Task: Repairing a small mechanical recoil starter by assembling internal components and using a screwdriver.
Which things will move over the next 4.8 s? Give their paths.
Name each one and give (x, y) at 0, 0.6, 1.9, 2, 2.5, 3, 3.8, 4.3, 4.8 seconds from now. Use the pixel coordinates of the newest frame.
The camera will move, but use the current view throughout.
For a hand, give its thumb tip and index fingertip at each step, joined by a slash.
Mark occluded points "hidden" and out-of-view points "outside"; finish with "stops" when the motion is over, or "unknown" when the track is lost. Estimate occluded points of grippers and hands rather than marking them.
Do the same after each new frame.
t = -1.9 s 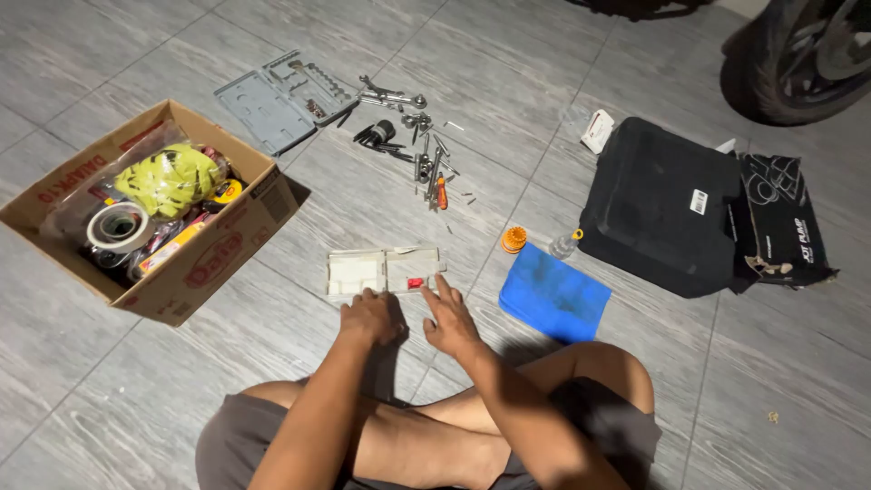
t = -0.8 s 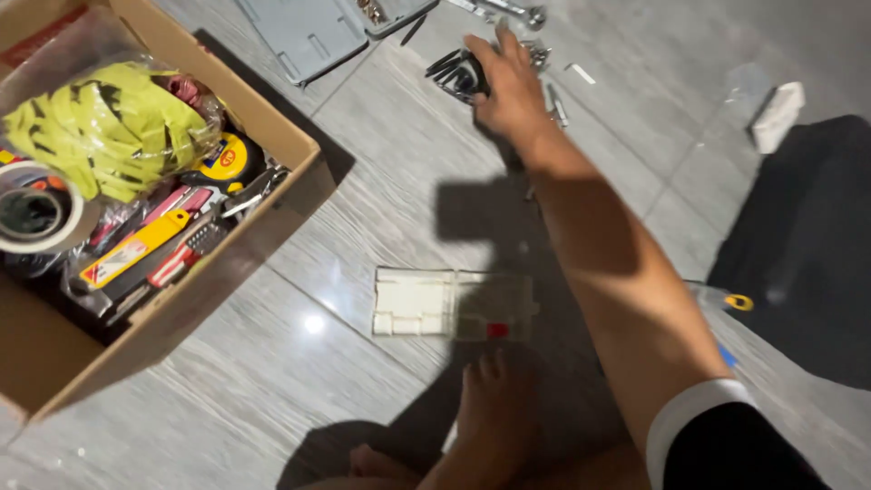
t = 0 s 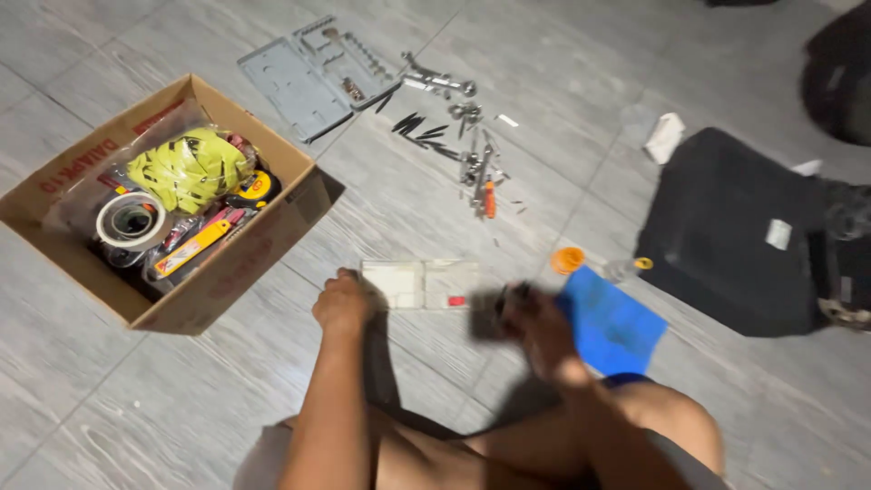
white hinged plastic case: (422, 284) (456, 307) (425, 292) (422, 291) (434, 301) (422, 313) (425, 320) stops
stubby black ratchet screwdriver: (512, 305) (480, 355) (442, 401) (445, 393) (504, 323) (485, 313) (469, 320) (470, 324) (459, 325)
small red plastic piece: (456, 301) (456, 301) (456, 301) (456, 301) (456, 301) (456, 301) (456, 301) (392, 315) (397, 297)
left hand: (357, 288)/(343, 278) (413, 361)/(396, 343) (405, 297)/(369, 279) (423, 310)/(392, 293) (408, 302)/(409, 290) (428, 304)/(434, 290) (438, 310)/(448, 293) (384, 312)/(381, 294) (399, 308)/(396, 297)
right hand: (510, 302)/(510, 293) (471, 371)/(477, 342) (431, 415)/(427, 393) (437, 410)/(433, 386) (517, 314)/(510, 306) (495, 314)/(504, 308) (463, 334)/(480, 311) (464, 342)/(486, 307) (464, 356)/(485, 306)

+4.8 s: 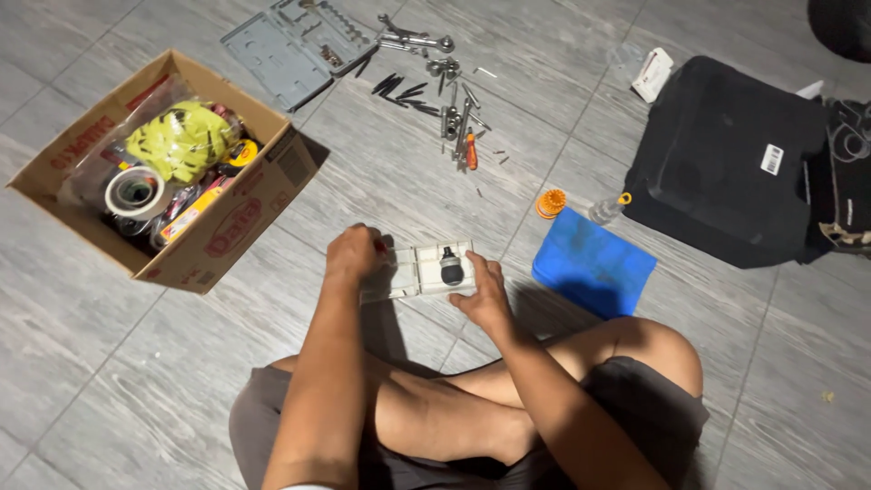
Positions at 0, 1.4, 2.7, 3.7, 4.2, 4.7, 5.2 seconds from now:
small red plastic piece: (380, 245) (421, 222) (416, 240) (429, 228) (431, 228) (419, 236) (422, 238)
left hand: (383, 256)/(381, 246) (414, 252)/(420, 238) (413, 260)/(421, 246) (437, 238)/(434, 232) (440, 246)/(437, 243) (421, 260)/(424, 248) (423, 268)/(424, 249)
right hand: (450, 299)/(468, 251) (439, 235)/(436, 230) (454, 263)/(432, 244) (441, 242)/(445, 225) (445, 241)/(448, 223) (437, 248)/(428, 240) (441, 249)/(434, 244)

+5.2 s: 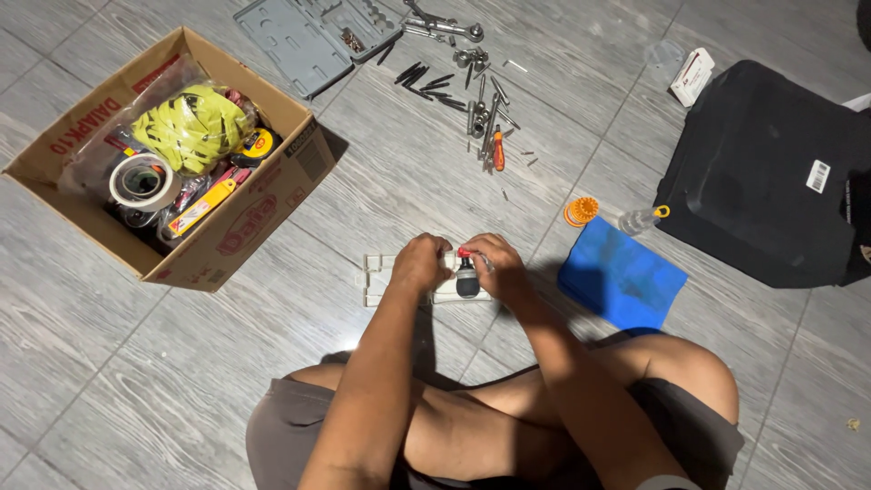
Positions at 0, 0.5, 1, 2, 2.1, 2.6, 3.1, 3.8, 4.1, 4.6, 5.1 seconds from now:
small red plastic piece: (464, 252) (461, 256) (463, 255) (462, 262) (463, 260) (459, 260) (461, 259) (452, 237) stops
left hand: (448, 273)/(449, 252) (441, 269)/(449, 251) (437, 259)/(449, 251) (436, 263)/(446, 257) (437, 263)/(445, 256) (437, 266)/(445, 255) (438, 268)/(446, 253) (424, 240)/(412, 214) (314, 230)/(303, 223) (312, 199)/(304, 192) (319, 196)/(314, 191)
right hand: (470, 254)/(463, 250) (470, 262)/(463, 258) (483, 271)/(464, 253) (486, 289)/(468, 264) (484, 287)/(466, 260) (482, 294)/(461, 259) (481, 293)/(462, 256) (484, 275)/(482, 269) (491, 271)/(485, 266) (495, 268)/(489, 264) (501, 258)/(496, 252)

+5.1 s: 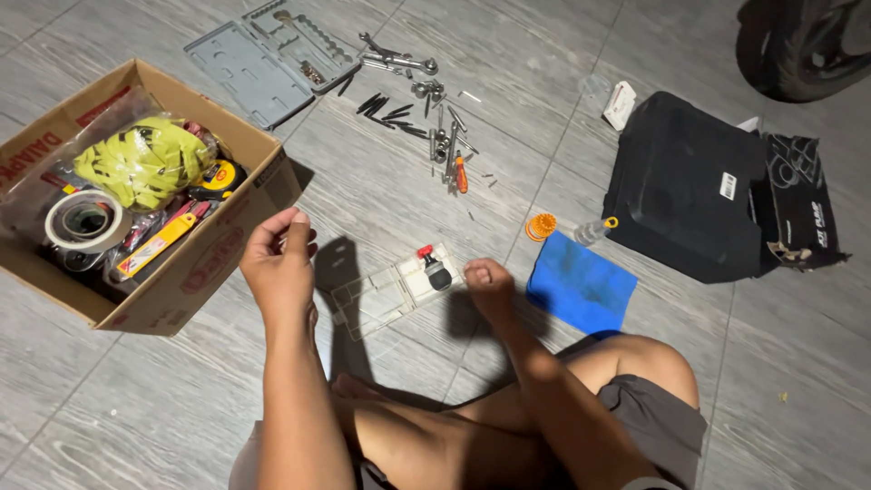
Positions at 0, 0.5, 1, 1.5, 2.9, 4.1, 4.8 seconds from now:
orange-red screwdriver handle: (461, 173) (462, 171) (475, 191) (515, 258) (482, 281) (581, 222) (561, 221)
thin white stick: hidden hidden hidden (323, 259) (295, 261) (317, 268) (332, 255)
left hand: (302, 217)/(295, 214) (273, 205)/(267, 202) (301, 203)/(294, 198) (350, 251)/(338, 240) (314, 253)/(310, 240) (341, 263)/(330, 251) (359, 253)/(346, 241)
right hand: (473, 272)/(468, 266) (465, 183)/(476, 187) (477, 205)/(485, 203) (513, 277)/(524, 265) (494, 294)/(483, 288) (566, 227)/(572, 215) (558, 227)/(564, 208)

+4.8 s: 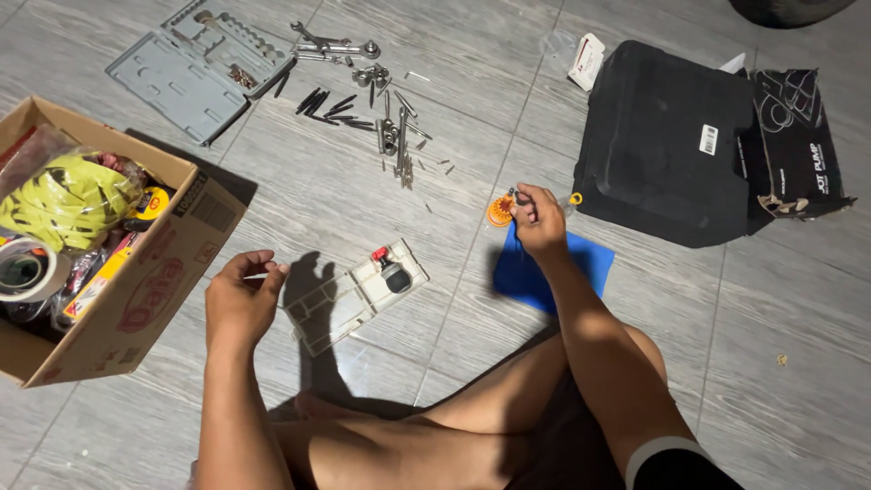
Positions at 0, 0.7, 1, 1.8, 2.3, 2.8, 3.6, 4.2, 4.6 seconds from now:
orange-red screwdriver handle: (517, 200) (482, 210) (459, 229) (443, 239) (443, 239) (443, 239) (443, 239) (444, 240) (442, 227)
round orange bit holder: (501, 210) (472, 215) (454, 234) (443, 245) (443, 245) (443, 245) (443, 245) (444, 248) (436, 236)
thin white stick: (255, 276) (259, 278) (262, 277) (258, 271) (259, 257) (268, 266) (300, 301) hidden hidden
left hand: (284, 270)/(271, 259) (288, 271)/(274, 261) (292, 270)/(275, 260) (286, 262)/(271, 253) (286, 253)/(272, 242) (294, 262)/(282, 247) (328, 297)/(313, 280) (356, 292)/(344, 275) (413, 294)/(395, 254)
right hand: (514, 207)/(518, 185) (470, 227)/(481, 202) (450, 246)/(458, 219) (480, 194)/(481, 187) (446, 169)/(445, 167) (453, 221)/(447, 190) (512, 261)/(506, 234) (434, 267)/(451, 229) (431, 248)/(444, 229)

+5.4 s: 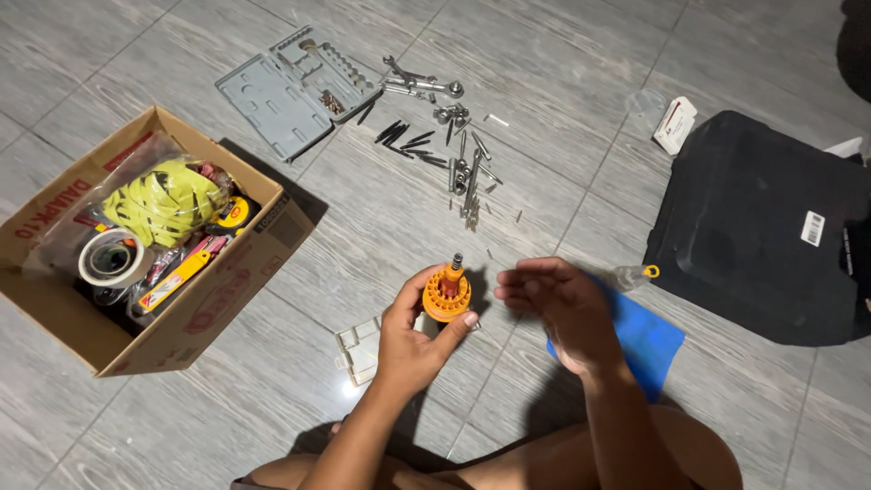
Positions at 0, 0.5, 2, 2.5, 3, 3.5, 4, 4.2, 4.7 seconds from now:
orange-red screwdriver handle: (452, 279) (459, 294) (487, 316) (472, 305) (396, 265) (346, 246) (385, 254) (430, 287) (458, 323)
round orange bit holder: (446, 295) (449, 304) (471, 321) (461, 315) (400, 285) (354, 272) (385, 277) (423, 310) (456, 342)
small metal screwdriver bit: hidden hidden hidden hidden hidden (477, 227) (480, 259) (480, 272) (524, 327)
left hand: (471, 315)/(442, 264) (475, 324)/(444, 272) (490, 340)/(467, 290) (483, 339)/(453, 285) (430, 303)/(395, 259) (390, 282)/(353, 247) (417, 293)/(389, 253) (442, 324)/(424, 279) (481, 365)/(455, 306)
right hand: (528, 285)/(518, 264) (508, 306)/(506, 276) (502, 321)/(522, 311) (477, 345)/(494, 317) (505, 278)/(507, 272) (477, 233)/(481, 230) (494, 258)/(498, 253) (501, 307)/(500, 277) (525, 344)/(515, 304)

